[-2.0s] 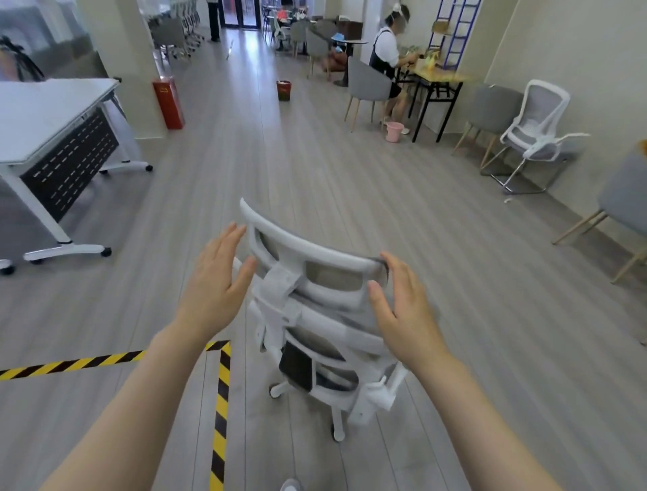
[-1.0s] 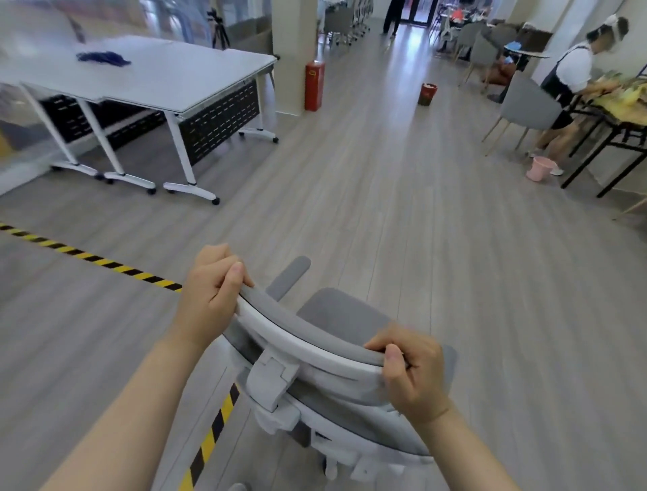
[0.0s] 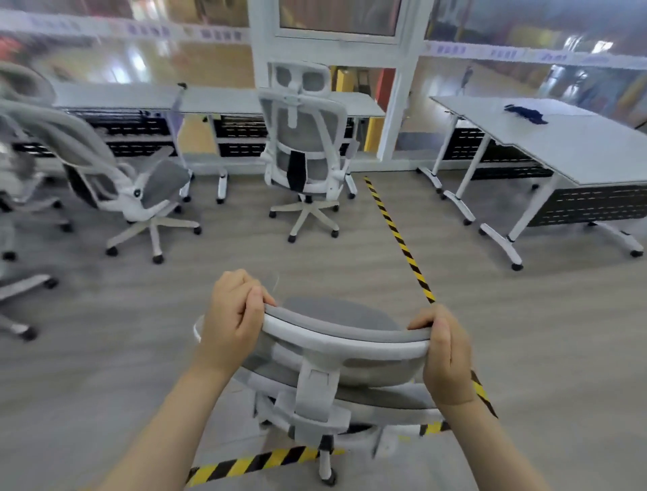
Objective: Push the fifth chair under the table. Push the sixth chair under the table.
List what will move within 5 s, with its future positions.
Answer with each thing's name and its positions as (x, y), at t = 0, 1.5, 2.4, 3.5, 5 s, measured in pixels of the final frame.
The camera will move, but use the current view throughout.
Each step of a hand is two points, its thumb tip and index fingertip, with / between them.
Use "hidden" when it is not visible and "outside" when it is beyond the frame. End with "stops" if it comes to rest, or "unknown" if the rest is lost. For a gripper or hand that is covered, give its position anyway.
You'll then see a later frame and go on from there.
white office chair with grey mesh and headrest: (323, 375) (45, 227) (32, 171) outside outside
left hand: (251, 283)/(268, 307) outside outside outside unknown
right hand: (437, 315)/(413, 330) (55, 141)/(55, 159) (55, 116)/(56, 131) outside unknown

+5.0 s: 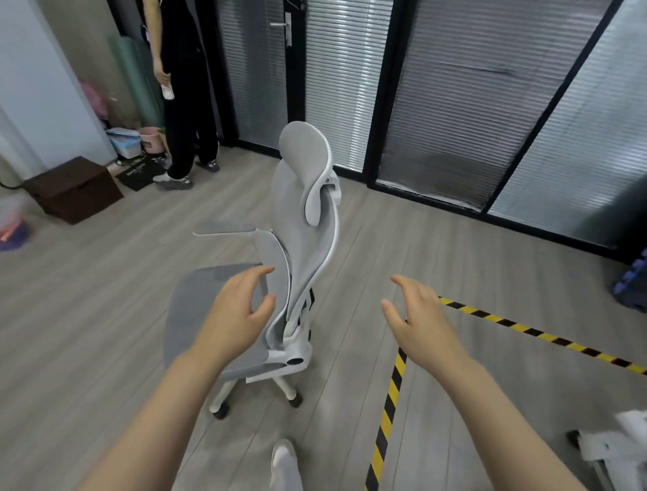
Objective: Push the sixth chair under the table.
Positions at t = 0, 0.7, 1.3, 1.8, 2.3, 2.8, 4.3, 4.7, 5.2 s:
white office chair with grey mesh and headrest: (271, 289) (276, 291) (270, 298) (234, 319) (172, 374) outside hidden hidden hidden
left hand: (271, 293)/(272, 266) (323, 193)/(309, 162) (308, 196)/(305, 169) (255, 240)/(251, 214) (112, 348)/(119, 350) outside unknown
right hand: (385, 297)/(391, 274) (325, 145)/(326, 135) (289, 129)/(286, 115) (239, 154)/(234, 136) (122, 234)/(132, 236) outside unknown

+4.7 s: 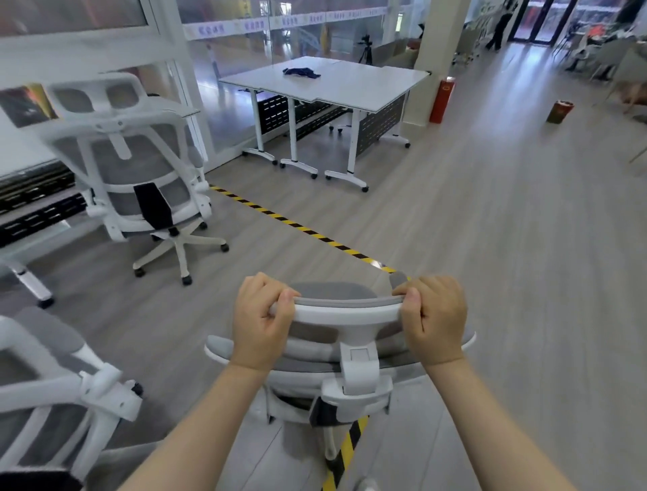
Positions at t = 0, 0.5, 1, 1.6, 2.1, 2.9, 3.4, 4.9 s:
white office chair with grey mesh and headrest: (336, 364) (288, 312) (262, 289) (247, 277) (246, 269) (255, 256) (254, 255) (259, 244)
left hand: (282, 284)/(294, 304) (235, 210)/(249, 220) (210, 177)/(218, 190) (165, 180)/(192, 189) (188, 163)/(209, 182) (213, 153)/(230, 167) (214, 149)/(231, 166) (214, 151)/(230, 152)
right hand: (420, 283)/(403, 300) (344, 187)/(336, 204) (304, 149)/(300, 162) (282, 142)/(275, 154) (288, 135)/(279, 147) (293, 122)/(287, 135) (295, 122)/(288, 132) (284, 103)/(276, 115)

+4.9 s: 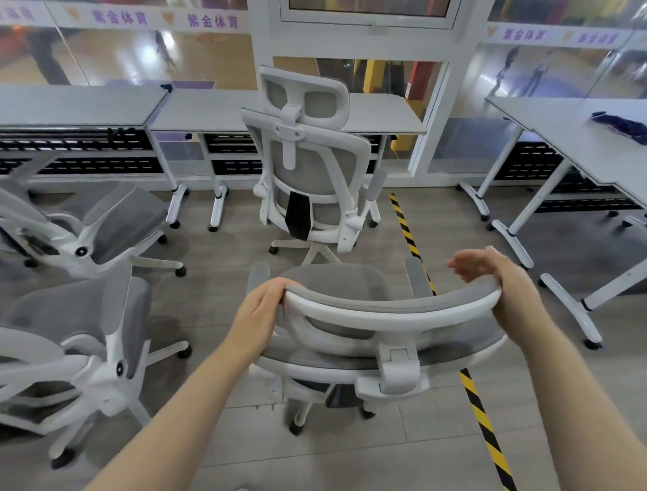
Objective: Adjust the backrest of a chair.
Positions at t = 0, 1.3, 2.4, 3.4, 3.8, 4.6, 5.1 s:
white office chair with grey mesh and headrest: (349, 339) (349, 321) stops
white office chair with grey mesh and headrest: (308, 184) (308, 184) (311, 183) (324, 191) (330, 194) (333, 196) (335, 198)
left hand: (277, 279)/(304, 292) (152, 198)/(152, 177) (256, 121)/(260, 110) (268, 133)/(275, 127) (276, 135)/(288, 126) (284, 134)/(295, 125) (281, 135)/(293, 126)
right hand: (483, 251)/(450, 263) (210, 182)/(228, 168) (278, 123)/(302, 125) (299, 132)/(333, 130) (317, 138)/(345, 134) (325, 136)/(347, 132) (320, 131)/(349, 133)

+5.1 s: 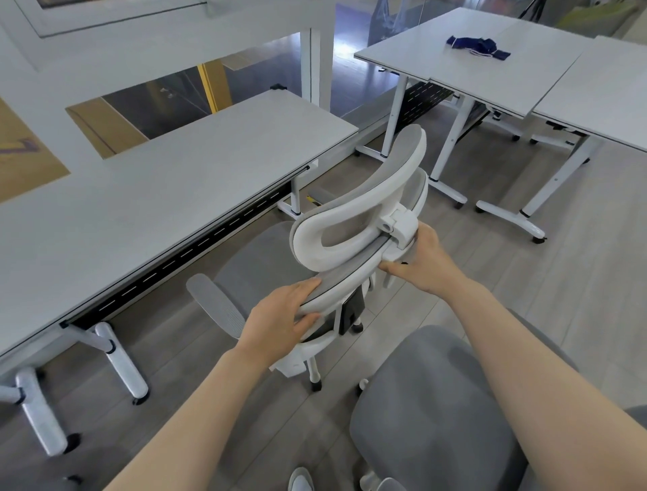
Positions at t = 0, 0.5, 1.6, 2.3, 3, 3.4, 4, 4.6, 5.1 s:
white office chair with grey mesh and headrest: (465, 420) (465, 420) (558, 486) (564, 484) (574, 478) (585, 485) (587, 482) (579, 467) (600, 477)
white office chair with grey mesh and headrest: (321, 271) (327, 283) stops
left hand: (317, 309)/(317, 276) (356, 353)/(353, 310) outside outside outside outside outside outside outside
right hand: (376, 261)/(397, 229) (488, 330)/(512, 296) outside outside outside outside outside outside outside

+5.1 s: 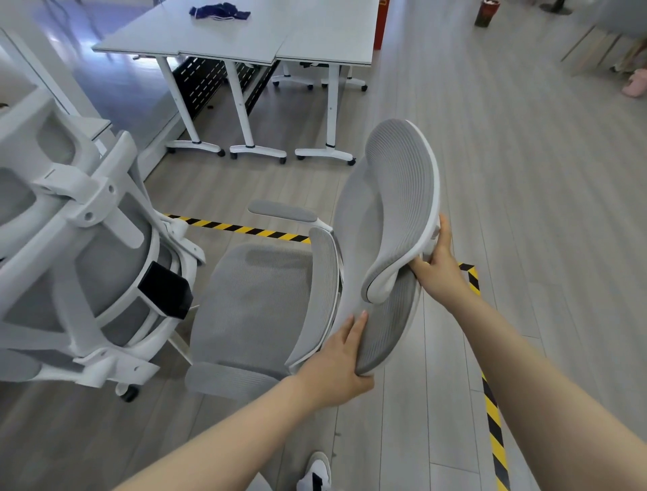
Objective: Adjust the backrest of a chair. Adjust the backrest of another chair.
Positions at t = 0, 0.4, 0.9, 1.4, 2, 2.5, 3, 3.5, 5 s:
white office chair with grey mesh and headrest: (318, 294) (320, 293) (316, 292) (292, 298) (292, 298) hidden hidden hidden hidden
left hand: (375, 377)/(365, 310) (372, 370)/(362, 308) (341, 373)/(345, 322) (210, 376)/(215, 346) outside outside unknown
right hand: (402, 248)/(436, 209) (404, 245)/(438, 208) (409, 263)/(420, 224) (269, 358)/(266, 326) outside outside outside unknown

